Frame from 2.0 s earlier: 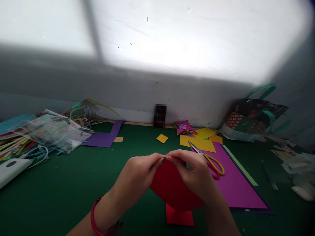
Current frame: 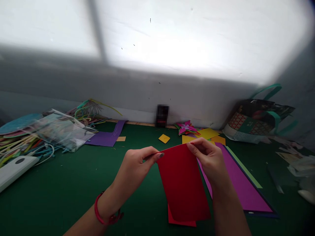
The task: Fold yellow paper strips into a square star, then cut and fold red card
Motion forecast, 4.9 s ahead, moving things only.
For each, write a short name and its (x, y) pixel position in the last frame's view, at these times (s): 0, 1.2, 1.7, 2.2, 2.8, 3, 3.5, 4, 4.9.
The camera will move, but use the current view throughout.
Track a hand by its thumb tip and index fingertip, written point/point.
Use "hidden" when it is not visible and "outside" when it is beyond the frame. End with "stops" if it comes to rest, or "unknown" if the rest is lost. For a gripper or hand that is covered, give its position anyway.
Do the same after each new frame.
creased folded red card: (182, 182) (180, 191) (179, 179) (181, 167) (182, 163) (182, 163) (176, 171) (176, 165) (177, 166)
left hand: (160, 154)/(163, 159) (166, 158)/(168, 169) (175, 167)/(175, 179) (171, 156)/(173, 169) (169, 155)/(163, 166) (170, 156)/(166, 167) (169, 153)/(172, 162) (165, 152)/(158, 164) (169, 166)/(155, 180)
right hand: (190, 144)/(189, 147) (188, 142)/(190, 145) (198, 138)/(196, 139) (212, 138)/(210, 138) (213, 137)/(211, 138) (211, 136)/(209, 138) (201, 137)/(199, 137) (203, 137)/(202, 137) (197, 136)/(197, 138)

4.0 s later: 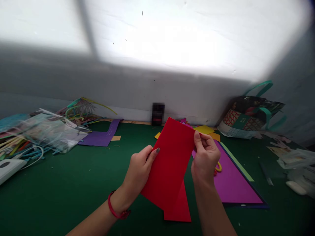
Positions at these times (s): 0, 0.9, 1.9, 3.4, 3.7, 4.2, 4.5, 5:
creased folded red card: (170, 163) (171, 164) (186, 134) (162, 162) (167, 172) (160, 170) (160, 169) (156, 172)
left hand: (159, 150)/(152, 163) (163, 164)/(148, 179) (148, 139)/(173, 149) (153, 143)/(160, 142) (158, 149)/(165, 149) (149, 141)/(152, 140) (153, 145)/(156, 142) (139, 140)/(148, 146)
right hand: (197, 134)/(196, 133) (191, 133)/(191, 135) (220, 136)/(220, 137) (176, 152)/(168, 155) (180, 142)/(170, 145) (171, 146)/(165, 152) (176, 139)/(165, 137) (173, 139)/(162, 136)

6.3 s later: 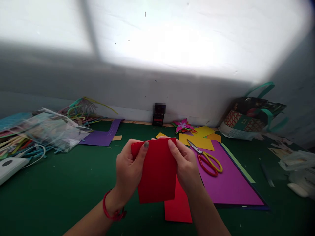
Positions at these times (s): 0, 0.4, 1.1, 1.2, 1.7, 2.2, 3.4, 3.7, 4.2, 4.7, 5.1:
creased folded red card: (157, 170) (158, 170) (159, 171) (159, 171) (160, 171) (160, 171) (182, 172) (176, 187) (177, 190) (182, 188) (185, 191)
left hand: (147, 144)/(147, 149) (148, 144)/(148, 148) (147, 144)/(149, 147) (147, 144)/(148, 147) (147, 143)/(150, 146) (147, 144)/(149, 146) (161, 155)/(162, 162) (162, 163)/(152, 174) (164, 167)/(153, 174) (168, 184)/(145, 182) (177, 195)/(151, 188)
right hand: (171, 141)/(162, 135) (176, 141)/(164, 136) (177, 140)/(164, 137) (177, 140)/(164, 137) (178, 141)/(164, 136) (176, 140)/(164, 136) (184, 146)/(175, 147) (169, 158)/(160, 160) (170, 156)/(163, 162) (174, 155)/(168, 162) (178, 156)/(173, 165)

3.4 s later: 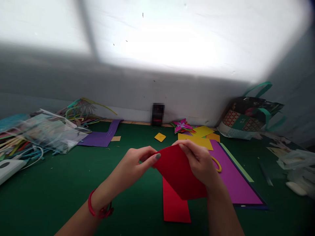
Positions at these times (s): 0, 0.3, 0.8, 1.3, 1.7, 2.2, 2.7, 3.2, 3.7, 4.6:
creased folded red card: (180, 172) (174, 187) (175, 190) (179, 187) (182, 190) (183, 193) (185, 188) (185, 184) (183, 183) (182, 181)
left hand: (159, 155)/(160, 162) (160, 163)/(151, 174) (162, 167)/(151, 175) (166, 184)/(143, 182) (175, 195)/(148, 189) (170, 210)/(149, 199) (172, 187)/(151, 193) (171, 174)/(160, 186) (172, 172)/(153, 183) (171, 165)/(161, 180)
right hand: (181, 146)/(172, 146) (167, 158)/(158, 160) (168, 156)/(161, 162) (171, 155)/(166, 162) (175, 156)/(171, 165) (175, 156)/(172, 166) (181, 150)/(177, 158) (183, 145)/(179, 154) (183, 145)/(179, 151) (184, 143)/(180, 150)

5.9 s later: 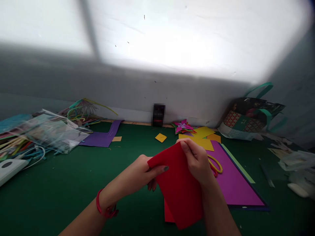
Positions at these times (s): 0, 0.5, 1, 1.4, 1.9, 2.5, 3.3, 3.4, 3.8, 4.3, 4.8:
creased folded red card: (179, 184) (177, 176) (177, 176) (175, 175) (167, 155) (171, 144) (166, 149) (164, 155) (164, 165) (161, 185) (157, 203)
left hand: (167, 166)/(161, 178) (168, 173)/(161, 179) (166, 163)/(158, 173) (163, 163)/(152, 174) (159, 157)/(167, 157) (149, 143)/(152, 129) (155, 144)/(162, 144) (152, 142)/(161, 141) (155, 144)/(162, 142) (160, 158)/(165, 158) (156, 167)/(160, 168)
right hand: (182, 144)/(175, 147) (183, 143)/(176, 146) (183, 144)/(175, 144) (181, 145)/(171, 145) (187, 149)/(173, 145) (186, 139)/(178, 134) (179, 138)/(171, 133) (176, 141)/(168, 135) (179, 139)/(171, 136) (173, 156)/(166, 154) (170, 163)/(168, 169)

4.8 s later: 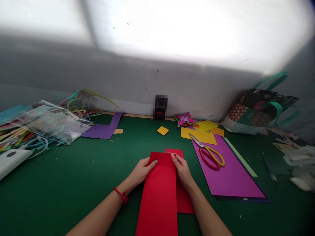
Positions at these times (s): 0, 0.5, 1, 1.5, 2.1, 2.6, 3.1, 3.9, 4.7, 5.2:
creased folded red card: (159, 193) (161, 186) (161, 184) (156, 178) (155, 175) (157, 177) (157, 181) (159, 161) (146, 144) (152, 147)
flat red card strip: (183, 195) (183, 195) (183, 195) (183, 195) (183, 195) (183, 195) (183, 195) (183, 195) (183, 195) (177, 183)
left hand: (159, 160)/(163, 160) (156, 157)/(162, 156) (154, 155)/(161, 155) (151, 152)/(154, 149) (147, 150)/(150, 147) (147, 150)/(151, 147) (147, 148)/(149, 156) (153, 153)/(156, 158) (143, 146)/(146, 145) (146, 148)/(149, 146)
right hand: (173, 156)/(170, 162) (177, 151)/(168, 154) (176, 153)/(172, 162) (170, 156)/(171, 163) (168, 159)/(167, 165) (167, 158)/(164, 165) (166, 158)/(161, 163) (169, 154)/(166, 160) (182, 154)/(188, 150) (178, 163)/(179, 150)

